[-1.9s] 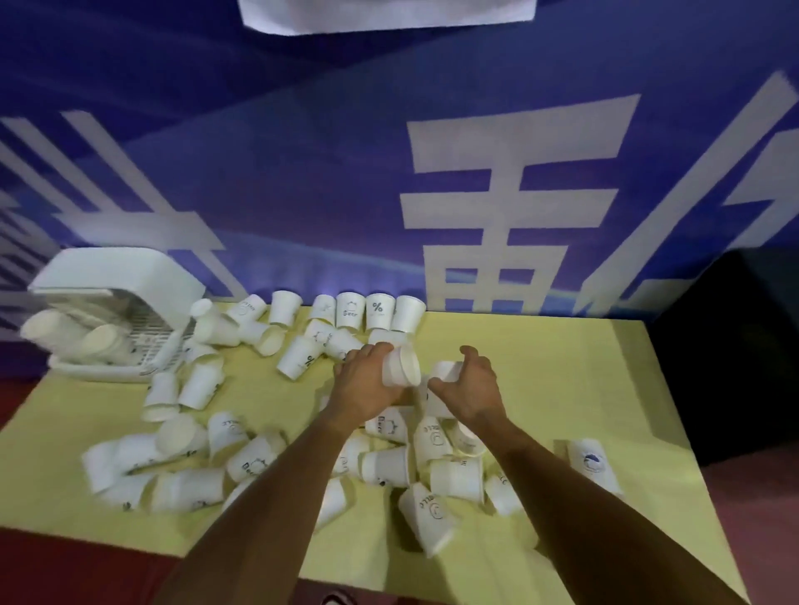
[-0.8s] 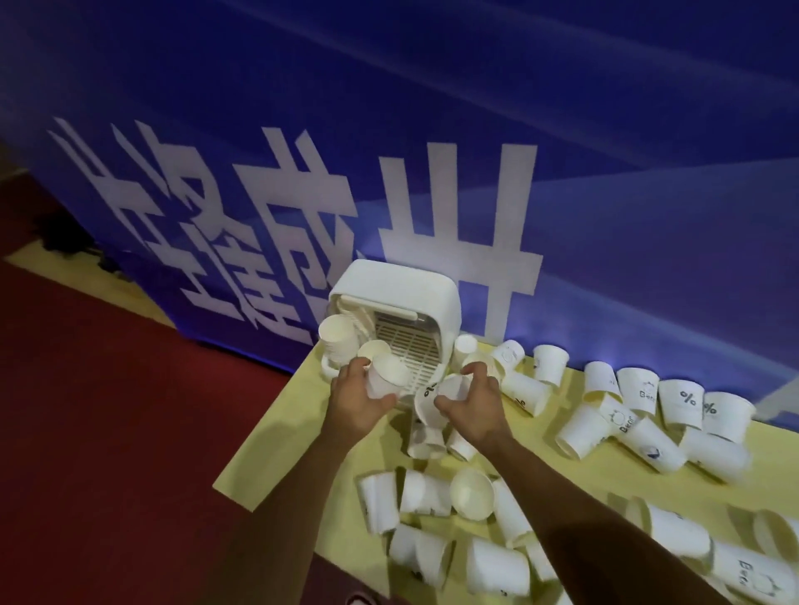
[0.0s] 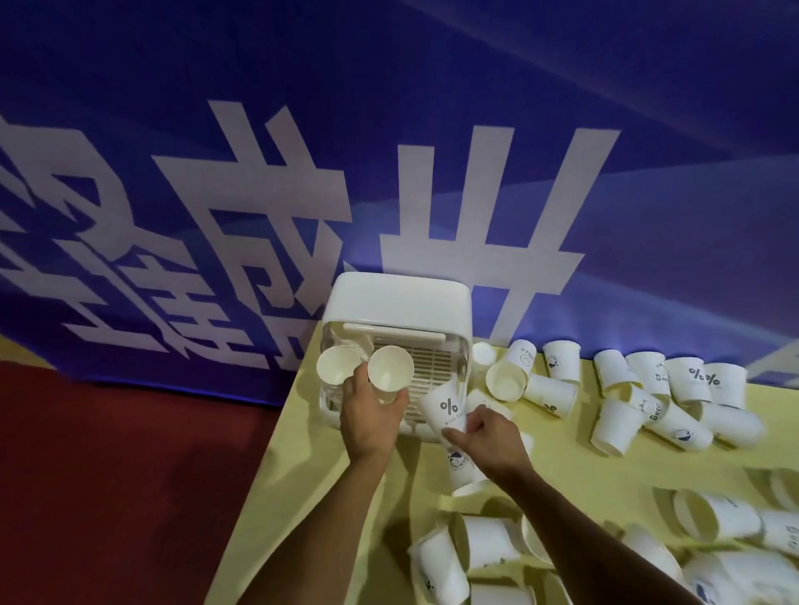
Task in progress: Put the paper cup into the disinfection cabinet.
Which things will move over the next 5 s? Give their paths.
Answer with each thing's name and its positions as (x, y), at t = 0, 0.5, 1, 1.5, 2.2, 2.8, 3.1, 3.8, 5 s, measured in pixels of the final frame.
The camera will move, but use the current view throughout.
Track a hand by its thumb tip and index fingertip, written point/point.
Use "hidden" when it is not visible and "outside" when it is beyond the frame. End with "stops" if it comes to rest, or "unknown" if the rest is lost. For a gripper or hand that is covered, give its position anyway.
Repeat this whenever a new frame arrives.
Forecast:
white paper cup: (390, 372) (389, 381) (383, 389) hidden hidden hidden hidden hidden hidden
paper cup with percent sign: (444, 408) (443, 401) (404, 375) (395, 372) (388, 383) stops
left hand: (407, 389)/(370, 365) (401, 393)/(367, 369) (390, 421)/(372, 405) (373, 436)/(363, 417) (426, 442)/(414, 430) (599, 520)/(556, 472) (711, 543)/(663, 487) outside outside
right hand: (445, 431)/(471, 437) (444, 428)/(464, 396) (403, 404)/(417, 369) (382, 393)/(404, 362) (452, 438)/(463, 406) (649, 535)/(650, 487) (768, 561)/(770, 512) outside outside

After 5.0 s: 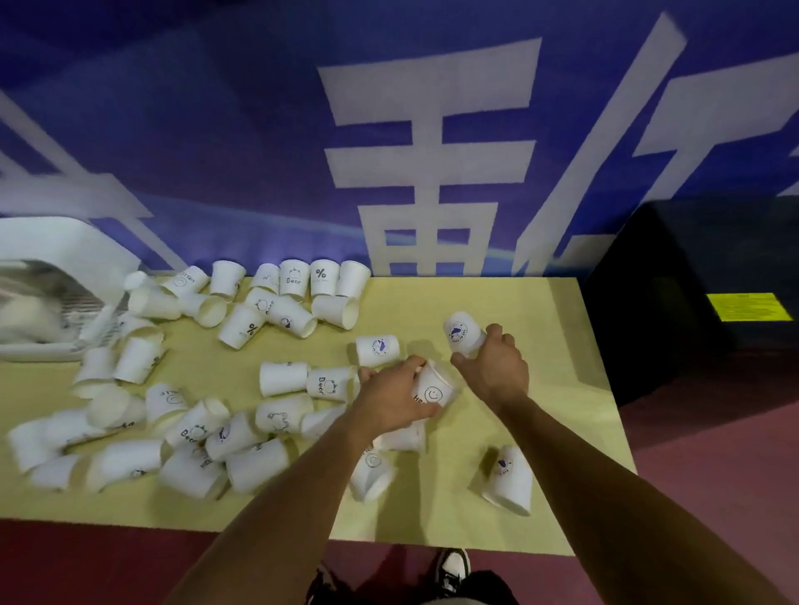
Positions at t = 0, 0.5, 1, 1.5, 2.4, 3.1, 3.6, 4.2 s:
paper cup with smiley face: (433, 387) (253, 363) (88, 347) outside (1, 300) outside hidden hidden
paper cup with blue logo: (464, 334) (310, 326) (171, 322) (58, 323) (46, 308) (8, 305) (15, 304) (19, 312)
left hand: (442, 405)/(425, 362) (256, 380)/(248, 346) (92, 364)/(80, 327) outside (2, 315)/outside outside outside outside
right hand: (454, 357)/(485, 342) (291, 357)/(323, 332) (137, 347)/(173, 313) (17, 342)/(53, 306) (3, 319)/(32, 283) outside outside (8, 340)/(32, 308)

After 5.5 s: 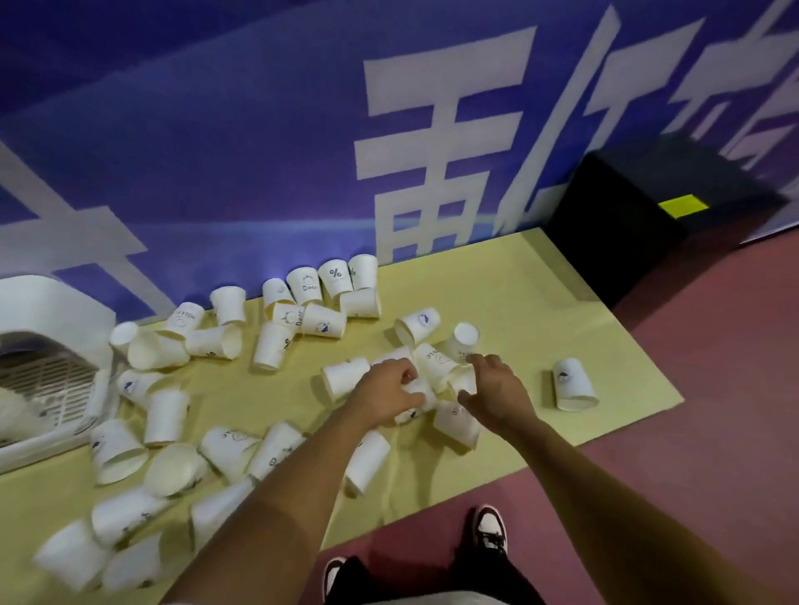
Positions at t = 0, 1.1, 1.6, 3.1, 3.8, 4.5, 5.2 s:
white paper cup: (457, 424) (488, 362) (366, 343) outside outside hidden hidden
paper cup with blue logo: (573, 384) (544, 340) (407, 316) (11, 406) outside outside outside
left hand: (424, 398)/(416, 382) (498, 379)/(478, 342) (381, 350)/(347, 316) outside outside outside outside
right hand: (462, 394)/(470, 358) (531, 357)/(540, 337) (405, 342)/(414, 305) outside/(42, 386) outside outside outside

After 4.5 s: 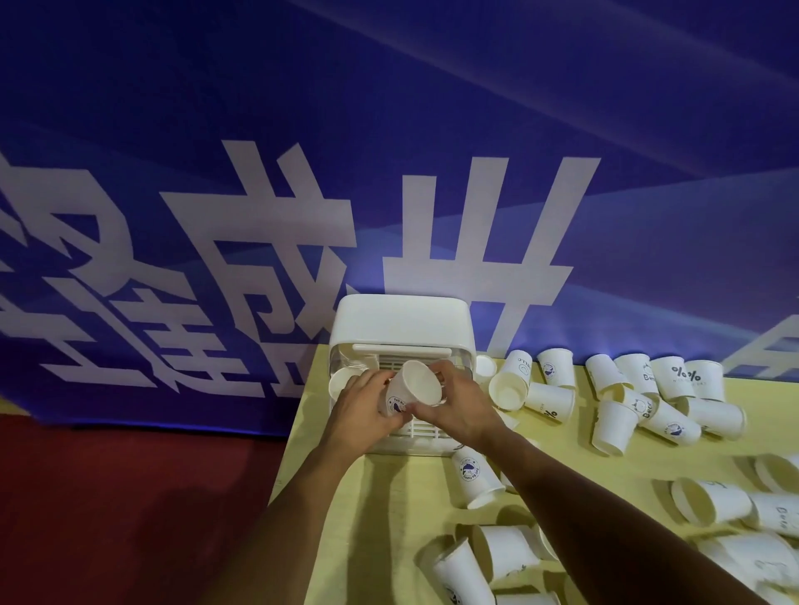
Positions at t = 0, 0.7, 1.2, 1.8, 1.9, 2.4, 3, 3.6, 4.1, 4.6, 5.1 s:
paper cup with blue logo: (413, 387) (401, 390) (399, 397) stops
paper cup with blue logo: (778, 473) (778, 473) (778, 473) (778, 473) (778, 473) (778, 473) (790, 468) (784, 461) (780, 436) (661, 463) (504, 464)
white printed paper cup: outside outside outside outside outside outside outside outside outside (728, 463) (581, 462)
left hand: (414, 411)/(397, 373) (374, 415)/(369, 391) (422, 439)/(419, 417) (628, 507)/(609, 479) (664, 517)/(644, 488) outside/(781, 510) outside outside outside (716, 473)/(674, 433) (533, 478)/(508, 424)
right hand: (406, 405)/(424, 368) (402, 412)/(415, 365) (457, 440)/(465, 409) (672, 501)/(672, 467) (715, 517)/(711, 481) outside outside outside outside (740, 492)/(752, 464) (588, 488)/(606, 457)

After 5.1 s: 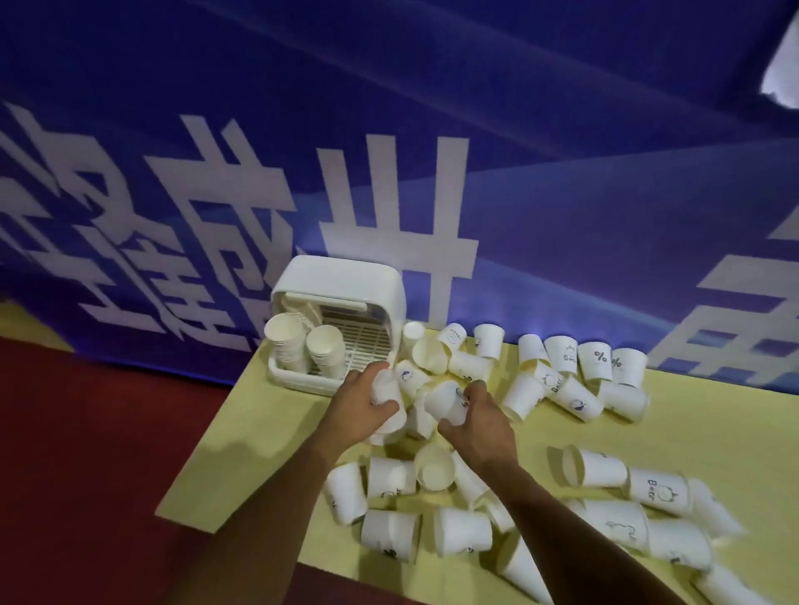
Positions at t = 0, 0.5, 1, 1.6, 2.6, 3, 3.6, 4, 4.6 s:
paper cup with blue logo: (387, 399) (317, 389) (301, 391) (300, 389) (320, 336) (330, 331) (325, 339) stops
white printed paper cup: (447, 403) (369, 374) (310, 318) (311, 333) hidden hidden hidden hidden hidden
left hand: (394, 405)/(387, 363) (315, 393)/(295, 370) (282, 391)/(288, 369) (279, 393)/(294, 371) (289, 374)/(298, 357) (287, 376)/(297, 366) (295, 385)/(301, 376) (338, 417)/(341, 400) (470, 467)/(465, 444)
right hand: (442, 421)/(465, 399) (364, 395)/(381, 360) (308, 339)/(321, 305) (307, 349)/(329, 322) (300, 334)/(326, 316) (308, 342)/(330, 310) (319, 357)/(338, 331) (371, 408)/(392, 383) (512, 478)/(524, 446)

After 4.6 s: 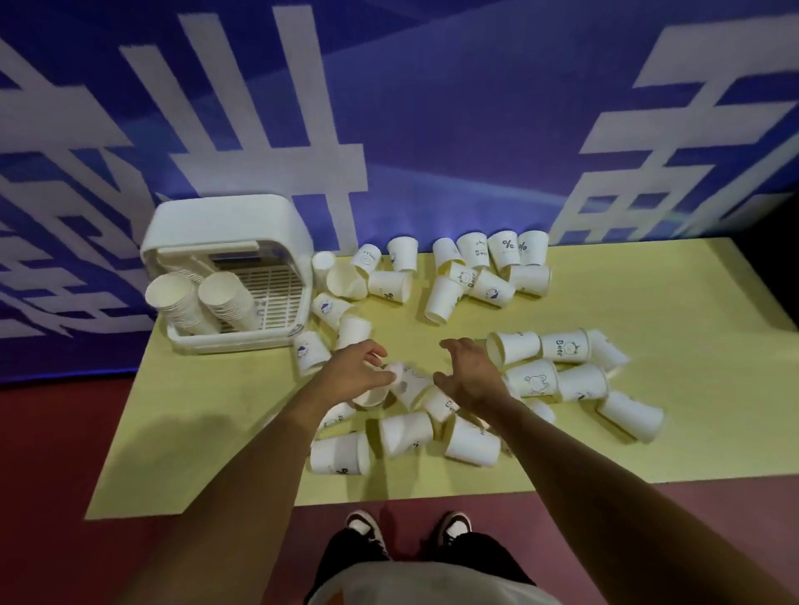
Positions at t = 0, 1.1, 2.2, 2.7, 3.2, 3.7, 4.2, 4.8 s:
paper cup with bear print: (564, 346) (569, 342) (477, 309) (306, 321) (205, 298) (193, 272) (200, 283) (201, 289)
paper cup with hello smiley: (605, 352) (600, 345) (530, 297) (360, 320) (275, 313) (246, 293) (234, 274) (200, 260)
left hand: (395, 375)/(388, 356) (575, 349)/(562, 319) (488, 324)/(463, 301) (314, 339)/(294, 317) (225, 320)/(187, 294) (208, 291)/(182, 264) (210, 303)/(187, 272) (200, 303)/(193, 282)
right hand: (436, 373)/(443, 342) (598, 344)/(607, 330) (521, 299)/(540, 285) (359, 321)/(383, 301) (275, 329)/(303, 312) (239, 310)/(269, 279) (230, 298)/(255, 263) (194, 284)/(220, 250)

